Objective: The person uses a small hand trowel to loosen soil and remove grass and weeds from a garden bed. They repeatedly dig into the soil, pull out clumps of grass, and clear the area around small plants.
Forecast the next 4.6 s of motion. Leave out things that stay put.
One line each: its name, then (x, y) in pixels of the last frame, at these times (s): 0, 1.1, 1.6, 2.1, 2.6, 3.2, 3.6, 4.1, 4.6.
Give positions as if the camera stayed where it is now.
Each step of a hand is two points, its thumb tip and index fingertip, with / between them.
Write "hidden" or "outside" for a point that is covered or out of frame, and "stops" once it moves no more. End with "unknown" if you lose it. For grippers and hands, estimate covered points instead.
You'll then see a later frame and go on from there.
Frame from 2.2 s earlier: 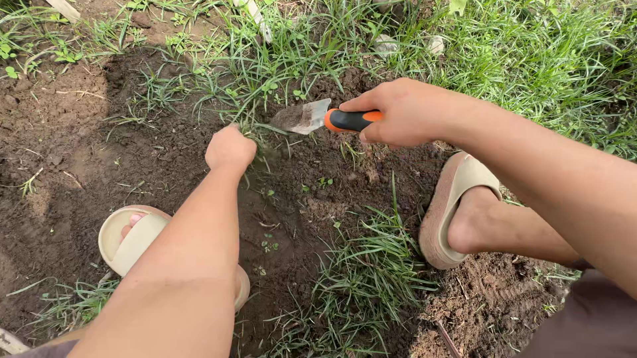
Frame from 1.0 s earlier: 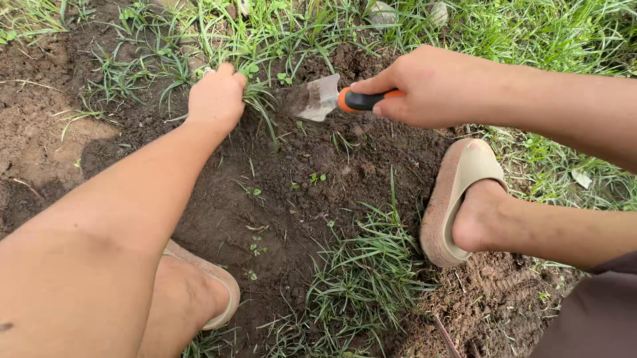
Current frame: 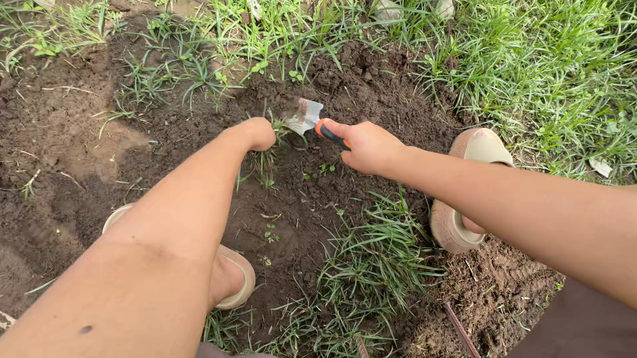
hand trowel with orange and black handle: (318, 126) (420, 103) (322, 141) (325, 161) (337, 229) (330, 244) (315, 202) (310, 147) (342, 106)
rusty metal stool with round sprocket seat: (461, 332) (461, 332) (461, 332) (461, 332) (461, 332) outside (414, 309) (422, 268) (422, 268)
left hand: (263, 142)/(263, 141) (355, 156)/(341, 148) (323, 107)/(335, 122) (319, 138)/(318, 148) (351, 236)/(339, 241) (345, 247)/(334, 250) (329, 207)/(319, 212) (320, 142)/(312, 143) (330, 77)/(340, 86)
right hand: (347, 157)/(323, 123) (453, 126)/(439, 106) (324, 155)/(328, 129) (342, 149)/(337, 155) (357, 289)/(354, 281) outside/(378, 347) (381, 274)/(371, 278) (353, 171)/(355, 186) (342, 113)/(335, 81)

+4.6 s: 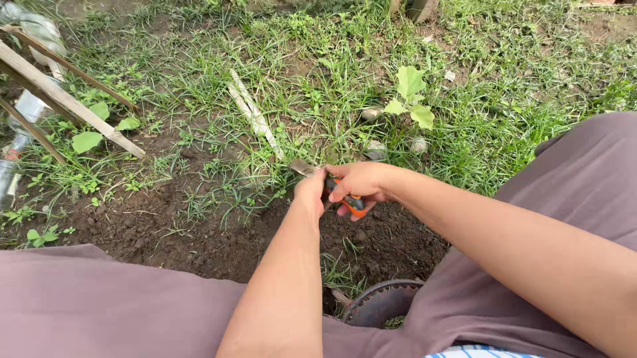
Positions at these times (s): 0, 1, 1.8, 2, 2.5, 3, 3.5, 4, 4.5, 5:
hand trowel with orange and black handle: (332, 186) (331, 147) (346, 161) (364, 156) (439, 162) (448, 178) (439, 169) (440, 171) (480, 147) (431, 182)
left hand: (321, 163)/(329, 168) (314, 200)/(308, 200) (333, 183)/(329, 189) (338, 181)/(334, 183) (389, 171)/(372, 173) (369, 173)/(368, 177) (375, 170)/(375, 169) (375, 169)/(376, 167) (367, 178)/(364, 177) (379, 171)/(376, 171)
right hand: (331, 197)/(323, 172) (331, 146)/(341, 149) (334, 148)/(338, 154) (379, 161)/(368, 160) (457, 166)/(442, 163) (473, 190)/(453, 173) (464, 178)/(446, 168) (464, 182)/(442, 166) (516, 147)/(496, 140) (451, 192)/(431, 176)

